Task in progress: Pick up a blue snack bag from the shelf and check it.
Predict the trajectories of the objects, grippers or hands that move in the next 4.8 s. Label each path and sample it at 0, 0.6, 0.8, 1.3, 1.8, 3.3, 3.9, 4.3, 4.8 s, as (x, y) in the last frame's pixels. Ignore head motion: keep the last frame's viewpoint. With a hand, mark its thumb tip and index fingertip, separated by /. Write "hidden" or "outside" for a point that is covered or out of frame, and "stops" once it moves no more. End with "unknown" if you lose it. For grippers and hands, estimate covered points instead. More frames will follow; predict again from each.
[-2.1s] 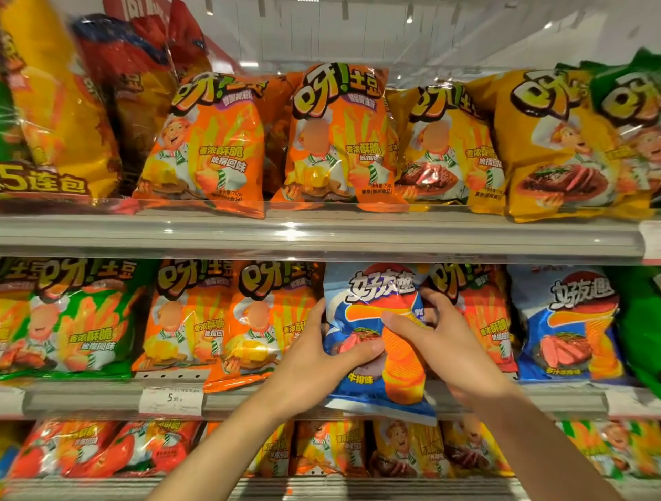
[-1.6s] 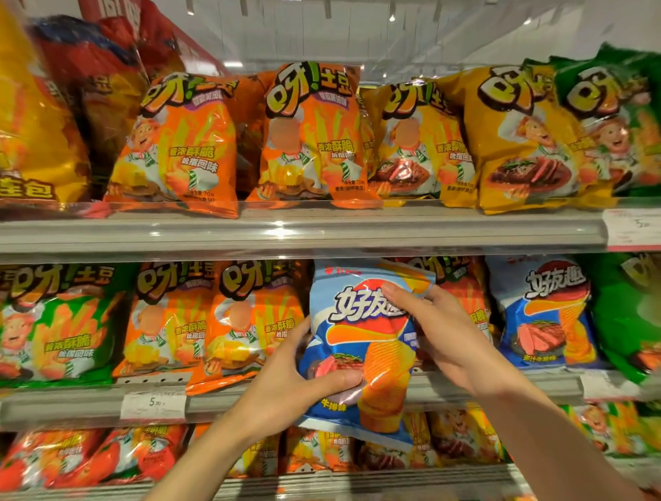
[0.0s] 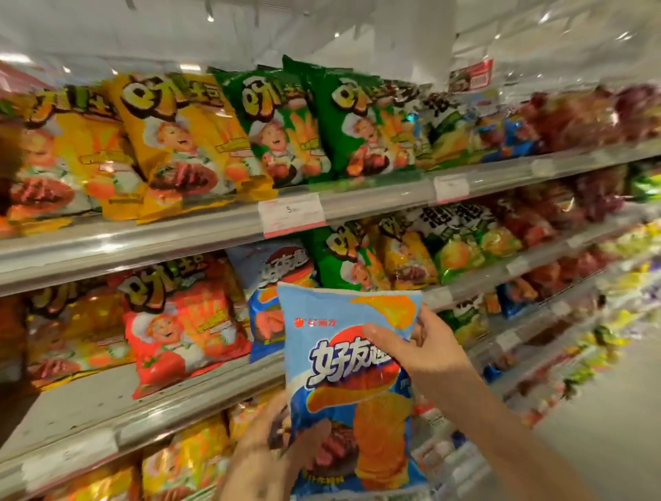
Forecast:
blue steak-flavor chip bag: (375, 369) (589, 303) (585, 279) (577, 242) (578, 220) (582, 207) (540, 213) (531, 218) (542, 213)
red tomato potato-stick bag: hidden (523, 216) (523, 216) (523, 216) hidden (547, 215) (530, 217) stops

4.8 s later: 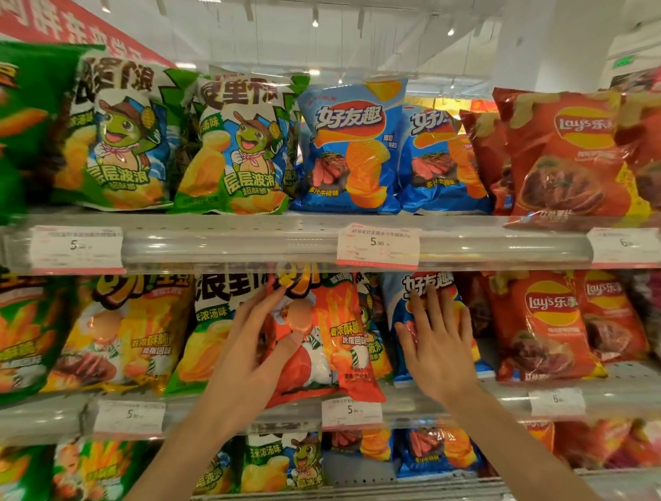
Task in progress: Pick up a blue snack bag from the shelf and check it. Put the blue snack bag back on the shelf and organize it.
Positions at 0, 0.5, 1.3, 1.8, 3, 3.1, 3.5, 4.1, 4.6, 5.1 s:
red tomato potato-stick bag: (322, 336) (317, 344) (202, 424) outside outside outside outside outside outside outside
left hand: (299, 335)/(287, 285) (295, 343)/(282, 292) (125, 477)/(119, 394) outside outside outside outside outside outside outside
right hand: (403, 325)/(416, 300) (400, 325)/(416, 298) (186, 431)/(240, 353) outside outside outside outside outside outside outside

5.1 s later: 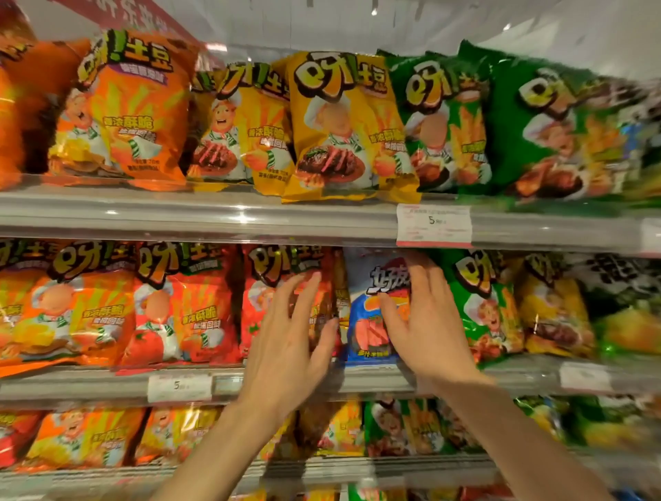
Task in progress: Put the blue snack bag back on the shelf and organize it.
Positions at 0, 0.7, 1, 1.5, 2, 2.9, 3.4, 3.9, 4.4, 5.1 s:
blue steak-flavor chip bag: (377, 307) (404, 307) (403, 301) (399, 300) (354, 311) (356, 322) (475, 324) (499, 324) (478, 319) (532, 334)
green potato-stick bag: (483, 305) (483, 305) (482, 313) (481, 310) (450, 304) (406, 301) (379, 302) (355, 303) stops
yellow potato-stick bag: (553, 305) (553, 305) (553, 305) (553, 305) (553, 305) (553, 305) (545, 302) (538, 304) (515, 302) (527, 307)
left hand: (333, 321)/(317, 275) (408, 298)/(369, 271) (408, 292)/(373, 261) (398, 275)/(357, 247) (354, 286)/(310, 245) (355, 302)/(311, 246) (480, 311)/(439, 255) (506, 313)/(465, 260) (489, 306)/(432, 252) (533, 321)/(493, 261)
right hand: (383, 295)/(404, 263) (462, 307)/(469, 275) (482, 299)/(515, 258) (485, 300)/(512, 263) (442, 291)/(493, 264) (441, 298)/(473, 265) (549, 311)/(570, 285) (544, 309)/(589, 278) (518, 312)/(563, 279) (562, 303)/(558, 281)

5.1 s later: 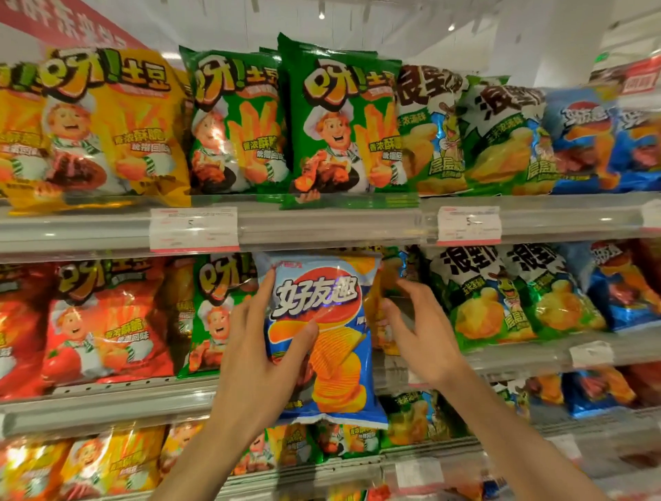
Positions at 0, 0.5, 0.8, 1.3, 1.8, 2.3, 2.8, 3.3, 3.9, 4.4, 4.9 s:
blue steak-flavor chip bag: (320, 339) (520, 323) (559, 314) (575, 307) (565, 306) (551, 306) (579, 307) (579, 306) outside (638, 286) (616, 287)
yellow potato-stick bag: (387, 305) (313, 311) stops
green and white frog chip bag: (550, 291) (550, 291) (550, 291) (554, 288) (550, 290) (563, 284) (560, 289) (578, 289) outside outside outside
left hand: (312, 326)/(272, 266) (462, 318)/(418, 261) (496, 313)/(450, 261) (506, 303)/(467, 254) (500, 302)/(456, 254) (491, 303)/(451, 255) (510, 304)/(469, 254) (513, 301)/(469, 252) (588, 305)/(553, 255) (590, 273)/(550, 240) (583, 283)/(539, 250)
right hand: (387, 301)/(394, 277) (530, 302)/(531, 293) (543, 294)/(577, 265) (546, 289)/(573, 263) (536, 295)/(568, 266) (562, 278)/(574, 257) (558, 264)/(563, 255) (574, 279)/(593, 251) outside outside outside

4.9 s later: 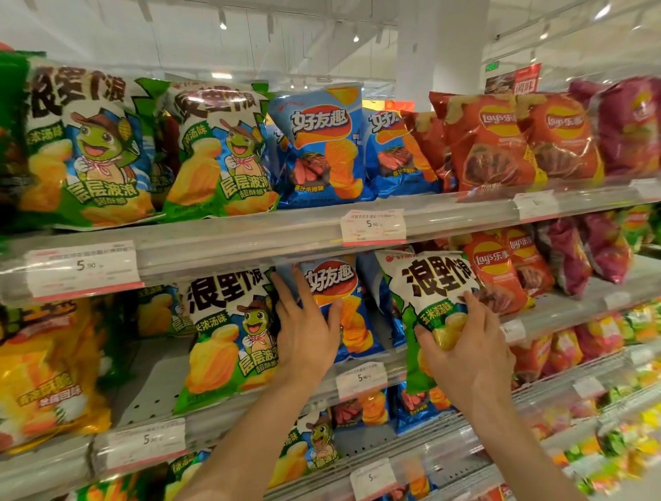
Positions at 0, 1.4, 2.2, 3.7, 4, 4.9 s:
blue steak-flavor chip bag: (336, 308) (286, 320) stops
green and white frog chip bag: (439, 315) (355, 322) (230, 341) (145, 353) (156, 347) (162, 346)
green and white frog chip bag: (229, 336) (234, 332) (191, 380) (225, 335) (245, 330) (264, 322)
left hand: (339, 300)/(296, 269) (245, 354)/(223, 308) (133, 372)/(135, 354) (138, 384)/(134, 329) (165, 377)/(157, 318) (188, 363)/(170, 317)
right hand: (417, 329)/(468, 295) (334, 334)/(384, 289) (187, 347)/(250, 288) (185, 340)/(206, 302) (196, 362)/(221, 301) (220, 354)/(244, 301)

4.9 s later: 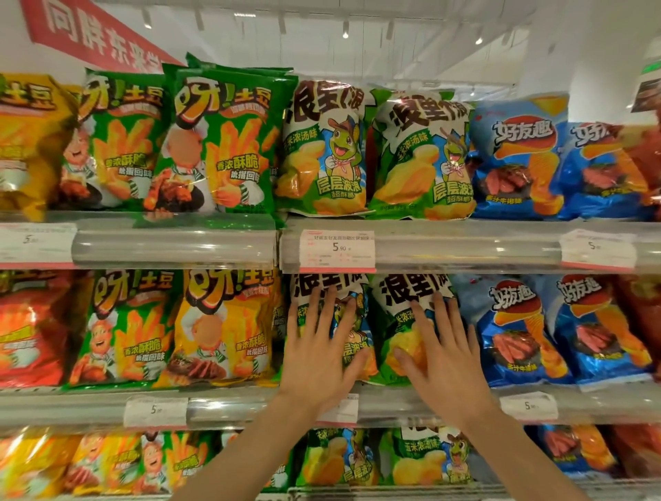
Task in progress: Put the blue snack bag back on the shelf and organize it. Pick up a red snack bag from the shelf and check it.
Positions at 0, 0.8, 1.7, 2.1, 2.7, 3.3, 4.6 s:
red tomato potato-stick bag: (31, 331) (31, 331) (31, 331) (31, 331) (31, 331) (58, 330) (25, 358)
left hand: (366, 346)/(349, 301) (328, 359)/(314, 311) (34, 354)/(32, 319) (31, 340)/(14, 304) (35, 351)/(23, 308) outside outside
right hand: (399, 345)/(418, 300) (393, 356)/(412, 316) (74, 355)/(106, 334) (36, 345)/(136, 287) (90, 345)/(141, 283) (52, 337)/(91, 295) outside/(23, 318)

